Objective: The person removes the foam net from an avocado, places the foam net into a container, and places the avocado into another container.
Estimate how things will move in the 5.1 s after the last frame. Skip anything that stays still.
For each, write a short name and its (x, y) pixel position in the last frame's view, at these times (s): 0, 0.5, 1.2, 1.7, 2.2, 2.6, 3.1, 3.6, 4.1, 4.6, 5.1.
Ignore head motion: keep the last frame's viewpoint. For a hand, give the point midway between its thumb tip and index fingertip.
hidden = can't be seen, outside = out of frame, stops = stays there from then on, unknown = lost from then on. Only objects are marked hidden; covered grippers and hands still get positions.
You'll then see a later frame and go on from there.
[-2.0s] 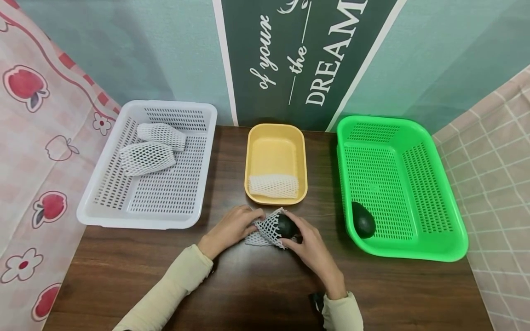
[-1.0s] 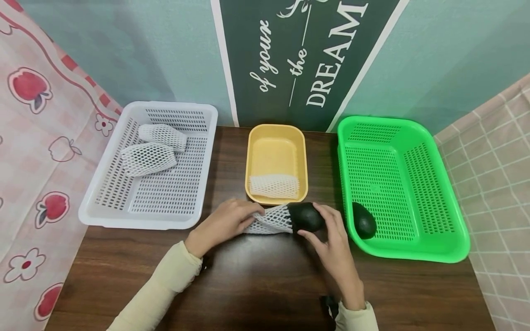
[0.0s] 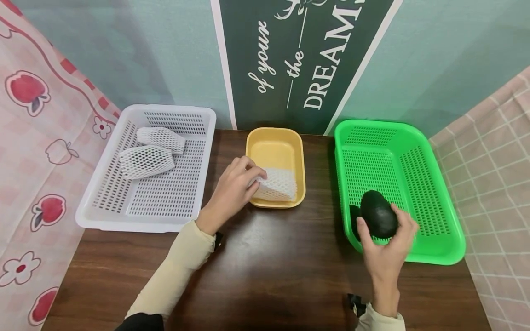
dark avocado: (378, 214) (399, 220) (390, 219) (389, 219) (387, 220) (384, 220) (380, 221) (382, 222) (384, 221) (403, 220) (403, 220)
white foam net: (275, 185) (277, 170) (281, 166) (276, 159) (274, 151) stops
left hand: (265, 179) (269, 169) (272, 162) (270, 167) (264, 171) (260, 174) (258, 185) (234, 175) (202, 160) (180, 158) (164, 155)
right hand: (384, 214) (406, 216) (401, 216) (401, 218) (401, 219) (398, 220) (393, 219) (391, 217) (388, 215) (374, 218) (359, 221)

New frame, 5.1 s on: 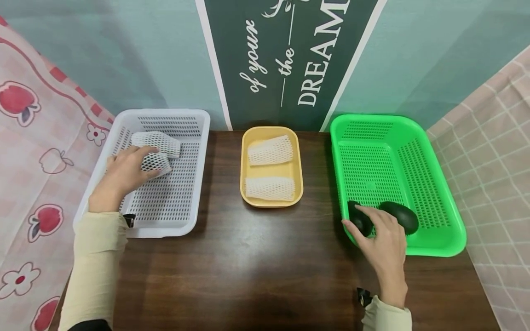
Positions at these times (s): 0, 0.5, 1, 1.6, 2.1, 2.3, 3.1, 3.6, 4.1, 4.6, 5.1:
dark avocado: (147, 164) (147, 162) (149, 164) (152, 167) (153, 167) (154, 166) (156, 160) (166, 155) (184, 163) (216, 192) (243, 218)
white foam net: (150, 163) (150, 161) (152, 164) (155, 168) (156, 167) (156, 166) (158, 160) (168, 154) (185, 163) (217, 194) (245, 219)
left hand: (160, 160) (152, 161) (153, 164) (153, 170) (156, 169) (156, 169) (160, 161) (171, 155) (188, 164) (220, 193) (248, 218)

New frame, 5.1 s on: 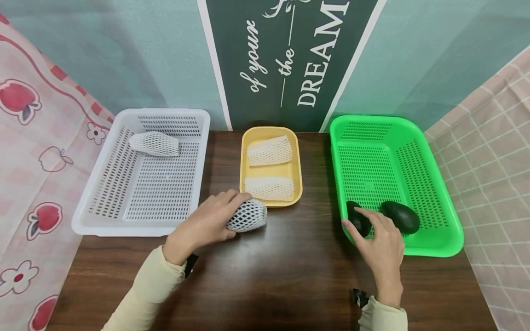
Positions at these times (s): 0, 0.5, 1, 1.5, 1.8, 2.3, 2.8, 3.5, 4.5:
dark avocado: (243, 216) (259, 231) (266, 232) (267, 231) (267, 229) (264, 228) (264, 226) (265, 226) (269, 225)
white foam net: (246, 216) (262, 231) (269, 232) (269, 231) (268, 229) (262, 228) (259, 226) stops
left hand: (247, 217) (264, 234) (272, 234) (273, 233) (272, 232) (261, 230) (255, 229) stops
right hand: (357, 218) (358, 219) (358, 219) (358, 219) (359, 219) (360, 219) (358, 217) (316, 221) (278, 226)

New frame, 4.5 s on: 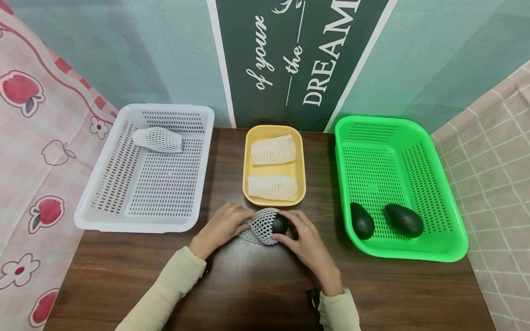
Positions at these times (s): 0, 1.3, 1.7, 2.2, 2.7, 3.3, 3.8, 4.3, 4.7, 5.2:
dark avocado: (272, 225) (311, 218) (351, 210) (389, 206) (386, 210) (385, 211) (380, 213) (385, 216) stops
white foam net: (259, 227) (264, 226) (260, 227) (268, 209) (273, 182) (280, 166) stops
left hand: (258, 225) (257, 224) (255, 224) (254, 206) (260, 178) (271, 159) (274, 159) (276, 162) (274, 165) (252, 154)
right hand: (280, 226) (319, 223) (363, 217) (400, 210) (395, 210) (397, 212) (399, 213) (397, 211) stops

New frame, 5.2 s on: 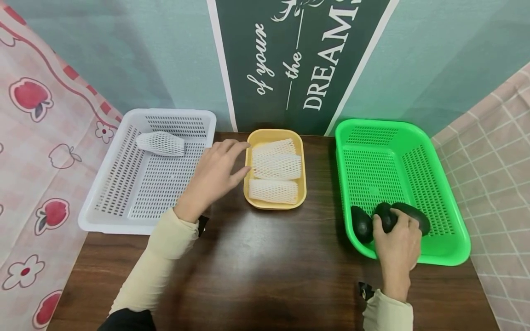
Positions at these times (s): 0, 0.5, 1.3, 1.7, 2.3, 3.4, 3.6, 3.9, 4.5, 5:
left hand: (253, 156) (237, 145) (208, 138) (202, 138) (193, 140) (177, 145) (176, 144) (174, 144) stops

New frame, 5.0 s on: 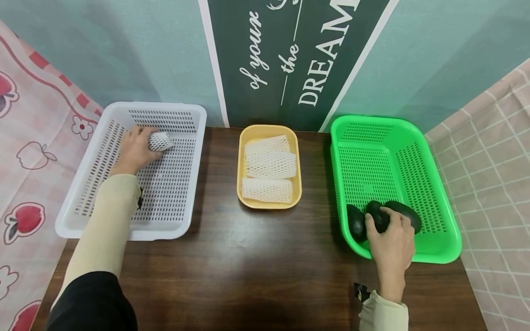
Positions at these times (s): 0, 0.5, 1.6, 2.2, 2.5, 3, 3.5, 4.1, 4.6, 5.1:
avocado in white foam net: (156, 141) (157, 142) (159, 137) (165, 131) (171, 127) (187, 130) (207, 144) (231, 173) (245, 195) (260, 219)
left hand: (159, 141) (161, 142) (160, 134) (167, 128) (174, 125) (191, 127) (213, 141) (239, 173) (253, 195) (267, 220)
right hand: (385, 214) (385, 214) (384, 214) (384, 214) (383, 213) (383, 214) (384, 214) (383, 214) (379, 213) (367, 218)

